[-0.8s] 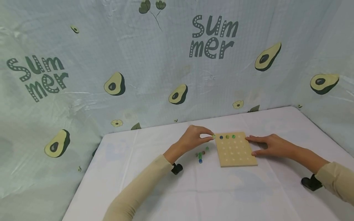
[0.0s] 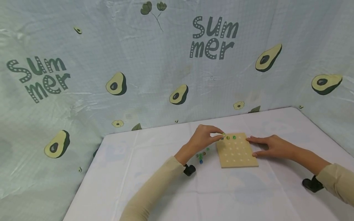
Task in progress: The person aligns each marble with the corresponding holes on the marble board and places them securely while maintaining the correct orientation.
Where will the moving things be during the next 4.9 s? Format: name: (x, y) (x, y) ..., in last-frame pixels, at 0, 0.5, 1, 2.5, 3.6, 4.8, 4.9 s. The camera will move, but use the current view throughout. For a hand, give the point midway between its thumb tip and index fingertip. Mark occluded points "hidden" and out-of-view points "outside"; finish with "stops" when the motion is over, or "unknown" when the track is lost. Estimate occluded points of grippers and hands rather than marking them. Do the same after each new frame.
yellow-green glass marble: (224, 135) (230, 131) (234, 131) (241, 136) stops
left hand: (221, 135) (227, 132) (232, 131) (238, 136) (201, 141) (196, 156) (196, 156)

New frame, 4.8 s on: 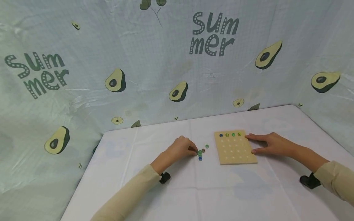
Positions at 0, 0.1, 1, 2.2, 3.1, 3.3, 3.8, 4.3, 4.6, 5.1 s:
dark brown glass marble: (196, 153) (196, 153) (195, 145) (206, 135) (212, 136) (212, 136) (214, 135) (221, 136) (220, 137) (222, 140)
left hand: (195, 154) (195, 153) (193, 144) (204, 136) (210, 137) (210, 137) (213, 136) (219, 136) (218, 138) (220, 140)

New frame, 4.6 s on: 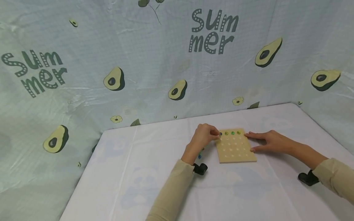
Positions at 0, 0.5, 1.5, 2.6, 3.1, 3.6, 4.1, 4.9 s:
green glass marble: (206, 145) (206, 145) (206, 145) (206, 145) (208, 144) (208, 143) (205, 137) (203, 135)
left hand: (218, 136) (219, 139) (218, 139) (203, 146) (205, 146) (206, 144) (202, 137) (200, 136)

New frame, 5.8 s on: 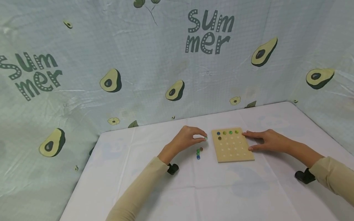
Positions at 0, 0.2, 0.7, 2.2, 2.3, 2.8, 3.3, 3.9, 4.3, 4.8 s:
green glass marble: (206, 138) (207, 138) (211, 138) (219, 133) (219, 133) (225, 133) (227, 131) (225, 134) stops
left hand: (204, 139) (205, 139) (208, 139) (216, 133) (216, 134) (223, 134) (225, 132) (224, 134) stops

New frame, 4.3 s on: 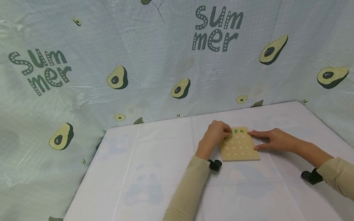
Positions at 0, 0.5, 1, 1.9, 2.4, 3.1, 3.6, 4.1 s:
left hand: (229, 134) (230, 135) (229, 135) (199, 142) (205, 148) (202, 147) stops

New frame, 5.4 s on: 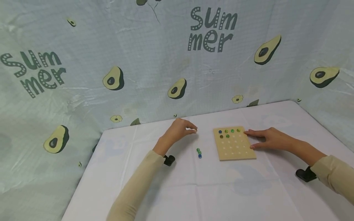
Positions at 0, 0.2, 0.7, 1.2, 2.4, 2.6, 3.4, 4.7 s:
reddish amber glass marble: (197, 131) (199, 130) (208, 130) (218, 131) (228, 132) (227, 132) (231, 133) (234, 135)
left hand: (194, 131) (196, 131) (206, 131) (217, 132) (226, 133) (226, 133) (230, 134) (233, 135)

